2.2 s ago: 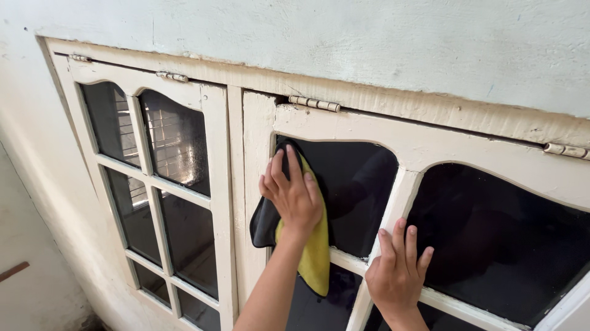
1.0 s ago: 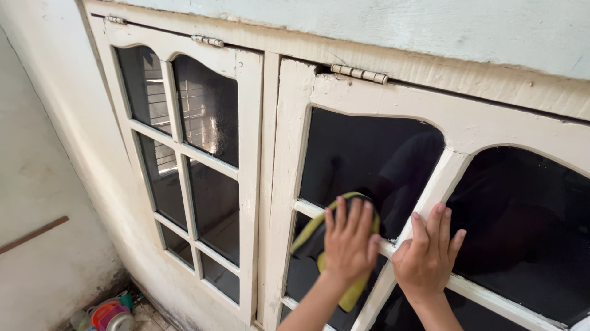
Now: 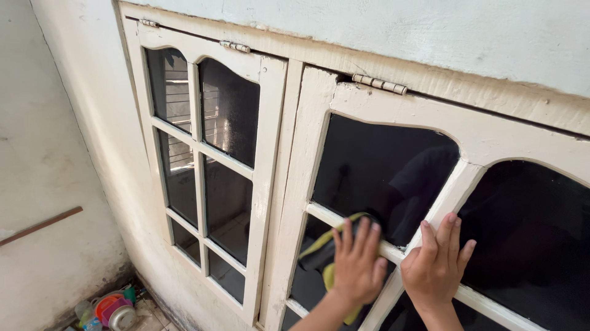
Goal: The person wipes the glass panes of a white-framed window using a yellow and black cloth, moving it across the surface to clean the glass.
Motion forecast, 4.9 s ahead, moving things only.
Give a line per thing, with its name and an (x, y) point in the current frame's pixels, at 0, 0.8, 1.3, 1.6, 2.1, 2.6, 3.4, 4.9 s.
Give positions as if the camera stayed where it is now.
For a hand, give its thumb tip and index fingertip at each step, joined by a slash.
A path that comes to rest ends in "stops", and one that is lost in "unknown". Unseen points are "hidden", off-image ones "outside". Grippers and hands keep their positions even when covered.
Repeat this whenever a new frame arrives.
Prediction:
yellow and black cloth: (341, 262) (320, 245) (363, 275) (325, 250) (369, 276) (324, 245) (341, 226) (371, 213)
left hand: (384, 258)/(375, 225) (340, 231)/(329, 204) (388, 262)/(391, 236) (332, 222)/(324, 197) (397, 265)/(398, 235) (343, 222)/(328, 195) (358, 189)/(336, 162) (409, 194)/(406, 159)

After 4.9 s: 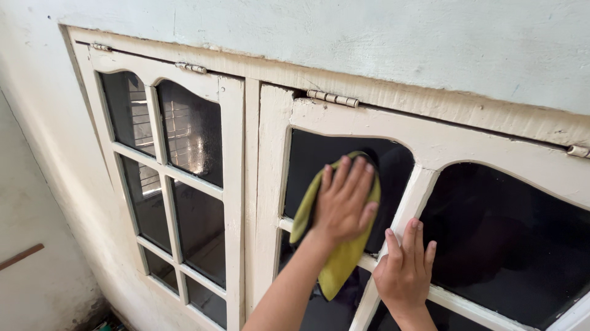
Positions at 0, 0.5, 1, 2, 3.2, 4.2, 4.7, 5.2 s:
yellow and black cloth: (339, 222) (327, 219) (346, 216) (299, 251) (279, 211) (271, 168) (262, 201) (263, 196)
left hand: (373, 201)/(367, 166) (343, 169)/(314, 142) (400, 196)/(408, 161) (319, 226)/(301, 200) (292, 170)/(268, 144) (286, 121)/(263, 90) (276, 164)/(259, 136) (291, 153)/(262, 133)
right hand: (396, 246)/(392, 229) (396, 248)/(394, 231) (395, 250)/(394, 233) (397, 250)/(395, 234) (390, 249)/(395, 232) (391, 251)/(396, 233) (401, 250)/(399, 237) (387, 236)/(391, 222)

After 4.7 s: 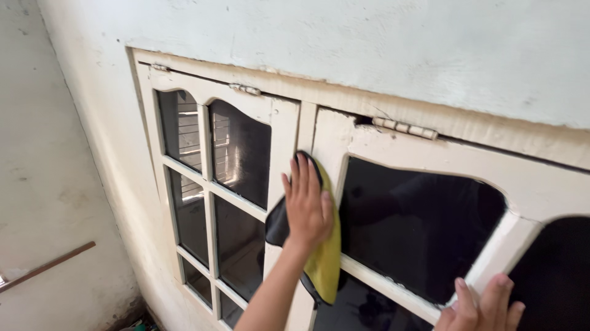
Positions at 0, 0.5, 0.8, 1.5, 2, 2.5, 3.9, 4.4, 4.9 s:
yellow and black cloth: (309, 228) (310, 223) (312, 225) (311, 229) (304, 236) (295, 229) (296, 225) (298, 205) (300, 225)
left hand: (326, 190)/(309, 160) (342, 179)/(312, 156) (343, 181)/(313, 158) (339, 185)/(315, 161) (334, 194)/(318, 170) (318, 190)/(302, 159) (317, 190)/(303, 159) (320, 164)/(302, 132) (296, 168)/(268, 149)
right hand: (466, 299)/(464, 284) (450, 281)/(457, 266) (417, 172)/(413, 147) (364, 185)/(356, 162) (330, 247)/(318, 231) (329, 235)/(330, 205) (325, 240)/(333, 206) stops

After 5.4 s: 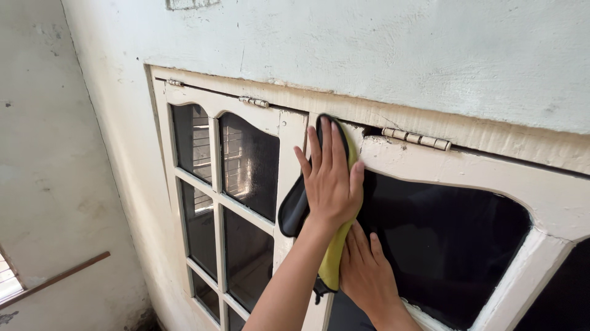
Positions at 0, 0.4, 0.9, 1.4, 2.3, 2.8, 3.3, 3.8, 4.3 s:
yellow and black cloth: (324, 204) (321, 207) (316, 210) (306, 212) (295, 283) (302, 262) (312, 300) (301, 291) (306, 278)
left hand: (357, 161)/(332, 127) (348, 165)/(328, 130) (341, 168)/(334, 132) (327, 168)/(311, 135) (315, 253)/(304, 225) (321, 231)/(306, 202) (339, 277)/(323, 248) (322, 260)/(302, 235) (330, 244)/(314, 217)

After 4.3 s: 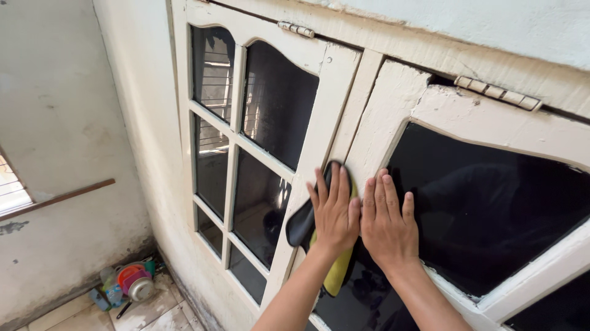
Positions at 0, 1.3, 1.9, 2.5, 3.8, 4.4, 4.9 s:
yellow and black cloth: (327, 228) (311, 244) (339, 206) (341, 196) (334, 187) (316, 258) (306, 278)
left hand: (356, 199)/(342, 169) (339, 221)/(324, 191) (374, 170)/(363, 135) (382, 170)/(382, 134) (362, 144)/(353, 108) (328, 225)/(323, 202) (345, 245)/(332, 220)
right hand: (363, 207)/(374, 178) (368, 210)/(373, 180) (371, 205)/(370, 183) (372, 208)/(368, 187) (365, 213)/(364, 188) (358, 219)/(352, 193) (329, 258)/(333, 230)

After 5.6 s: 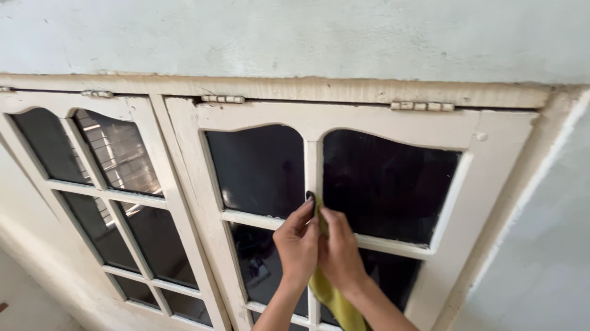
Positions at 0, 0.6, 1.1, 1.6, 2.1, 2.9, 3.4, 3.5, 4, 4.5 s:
yellow and black cloth: (330, 271) (395, 284) (392, 277) (383, 272) (384, 269) (373, 274) (376, 265) (365, 266) (365, 244) (369, 250)
left hand: (313, 217)/(311, 200) (327, 219)/(320, 197) (329, 213)/(318, 192) (329, 214)/(317, 189) (327, 215)/(317, 187) (324, 215)/(317, 188) (325, 215)/(315, 188) stops
right hand: (320, 233)/(323, 208) (394, 232)/(398, 217) (386, 237)/(384, 232) (369, 221)/(364, 221) (369, 220)/(368, 220) (358, 229)/(350, 214) (363, 218)/(362, 207) (348, 226)/(343, 212) (342, 194)/(335, 171) (340, 219)/(329, 192)

